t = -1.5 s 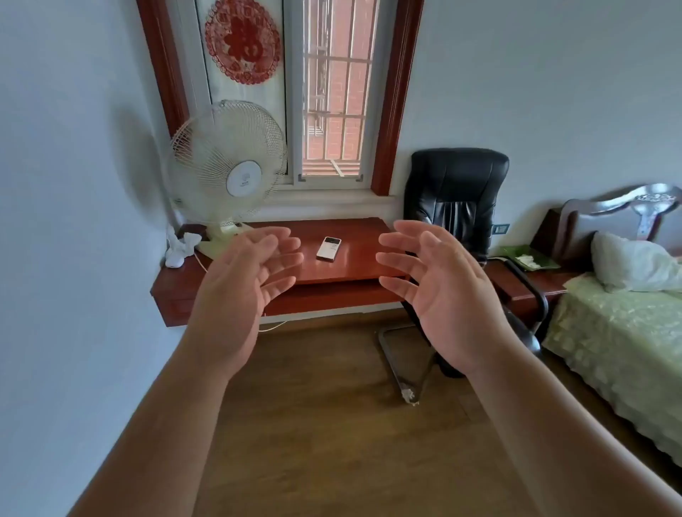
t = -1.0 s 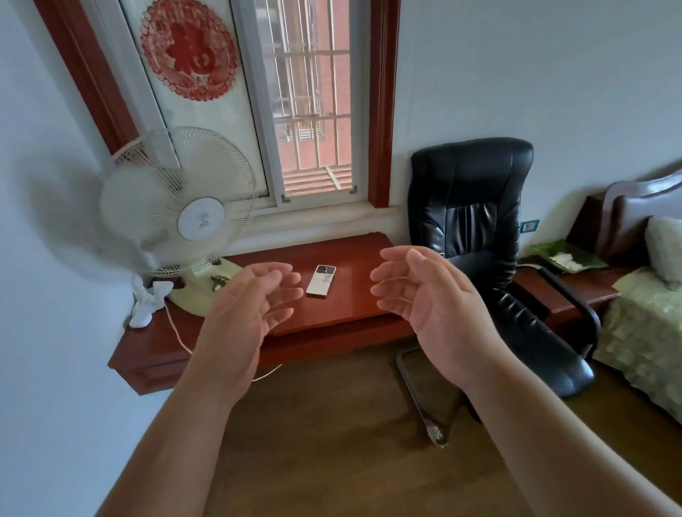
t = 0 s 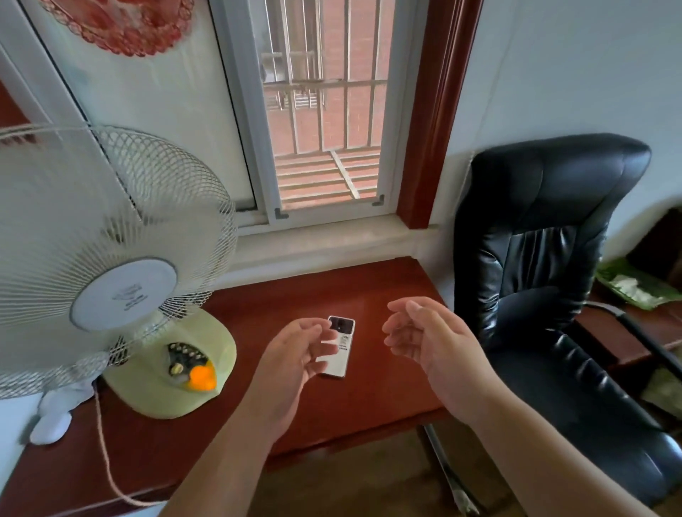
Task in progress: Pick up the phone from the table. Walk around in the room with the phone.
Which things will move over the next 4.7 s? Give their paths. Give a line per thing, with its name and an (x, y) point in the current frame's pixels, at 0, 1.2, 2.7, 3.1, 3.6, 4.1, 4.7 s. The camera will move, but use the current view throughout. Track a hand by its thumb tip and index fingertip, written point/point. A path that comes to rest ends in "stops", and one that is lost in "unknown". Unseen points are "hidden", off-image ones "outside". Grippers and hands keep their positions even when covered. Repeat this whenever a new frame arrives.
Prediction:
white smartphone: (337, 346) (339, 336) (366, 287) (389, 297) (485, 324) outside hidden
left hand: (317, 330)/(334, 328) (354, 345)/(336, 337) (371, 311)/(364, 282) (382, 326)/(386, 296) (473, 360)/(483, 318) outside unknown
right hand: (410, 308)/(386, 311) (389, 277)/(378, 284) (408, 264)/(393, 265) (432, 280)/(417, 277) (568, 322)/(546, 311) outside unknown

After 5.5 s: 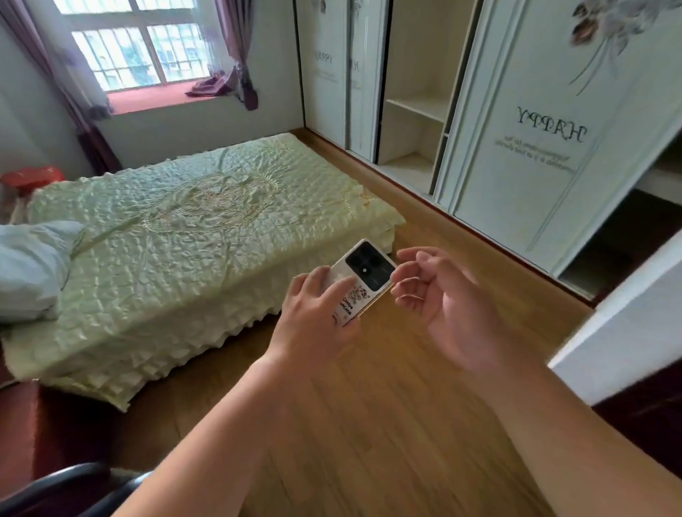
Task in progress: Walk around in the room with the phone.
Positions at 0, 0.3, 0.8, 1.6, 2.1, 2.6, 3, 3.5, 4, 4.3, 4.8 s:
white smartphone: (350, 286) (392, 240) (455, 175) (443, 117) (433, 94) (451, 79) (453, 69) (425, 66) (397, 53) (389, 50) (375, 44)
left hand: (355, 320)/(352, 280) (394, 267)/(392, 237) (453, 197)/(453, 174) (443, 129)/(441, 117) (430, 107)/(433, 91) (449, 91)/(452, 76) (452, 81)/(455, 67) (426, 76)/(427, 64) (399, 60)/(397, 52) (390, 59)/(388, 49) (378, 53)/(376, 43)
right hand: (414, 262)/(399, 258) (461, 218)/(446, 217) (520, 146)/(508, 145) (481, 95)/(472, 98) (463, 74)/(456, 76) (480, 62)/(474, 63) (480, 49)/(474, 52) (445, 47)/(440, 48) (417, 37)/(413, 39) (408, 35)/(404, 37) (393, 30)/(389, 31)

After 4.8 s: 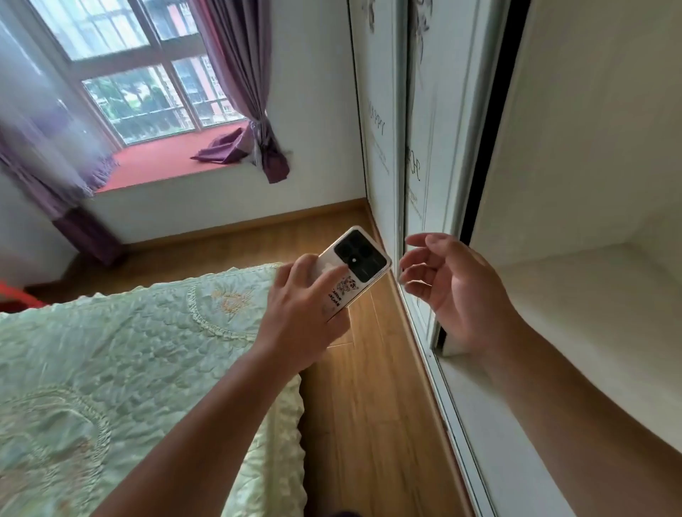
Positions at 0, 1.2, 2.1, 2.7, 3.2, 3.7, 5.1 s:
white smartphone: (341, 273) (265, 152) (265, 98) (209, 91) (175, 97) (147, 99) outside
left hand: (341, 317)/(342, 269) (267, 169)/(264, 151) (269, 112)/(264, 96) (215, 103)/(208, 88) (183, 105)/(175, 95) (156, 104)/(145, 99) (3, 170)/outside
right hand: (427, 245)/(406, 244) (289, 119)/(282, 123) (282, 72)/(277, 76) (220, 67)/(216, 71) (182, 71)/(178, 75) (150, 75)/(146, 77) outside

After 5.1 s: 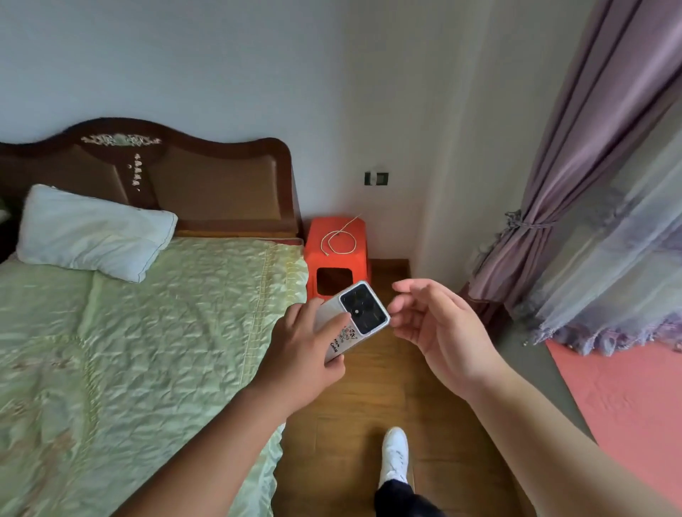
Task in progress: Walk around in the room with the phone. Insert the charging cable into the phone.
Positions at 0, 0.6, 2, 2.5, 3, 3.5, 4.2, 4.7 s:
white smartphone: (344, 323) (310, 210) (307, 191) (314, 232) (314, 239) (315, 242) stops
left hand: (337, 360)/(343, 319) (309, 229)/(309, 207) (309, 200)/(306, 189) (318, 239)/(312, 231) (318, 246)/(311, 237) (323, 245)/(313, 242) (323, 245)/(312, 240) (324, 246)/(309, 238)
right hand: (410, 290)/(390, 289) (346, 159)/(337, 163) (332, 171)/(327, 173) (333, 223)/(330, 224) (326, 234)/(324, 235) (324, 249)/(325, 247) (330, 247)/(329, 245) (334, 230)/(333, 226)

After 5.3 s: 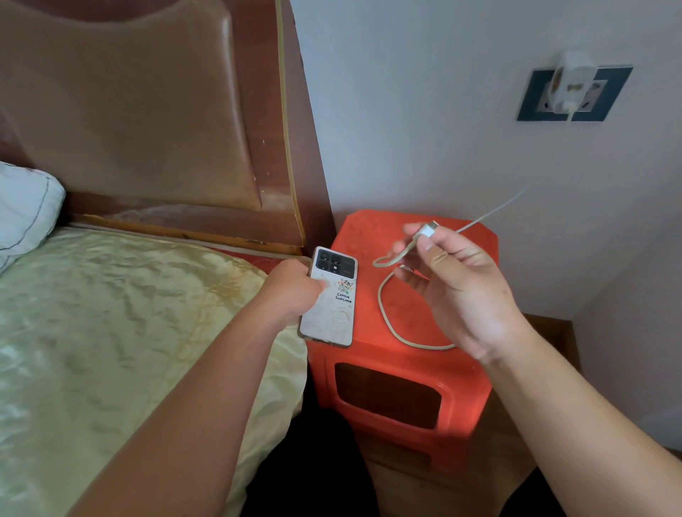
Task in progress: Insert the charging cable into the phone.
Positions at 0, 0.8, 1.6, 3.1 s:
white smartphone: (329, 296) (341, 303) stops
white charging cable: (388, 277) (398, 286) (400, 298) (399, 300)
left hand: (321, 281)/(325, 286) (323, 293)/(322, 286) (320, 299)/(321, 298) (326, 305)/(322, 297)
right hand: (418, 242)/(403, 232) (353, 369)/(348, 375) (347, 367)/(339, 368) (344, 362)/(342, 361)

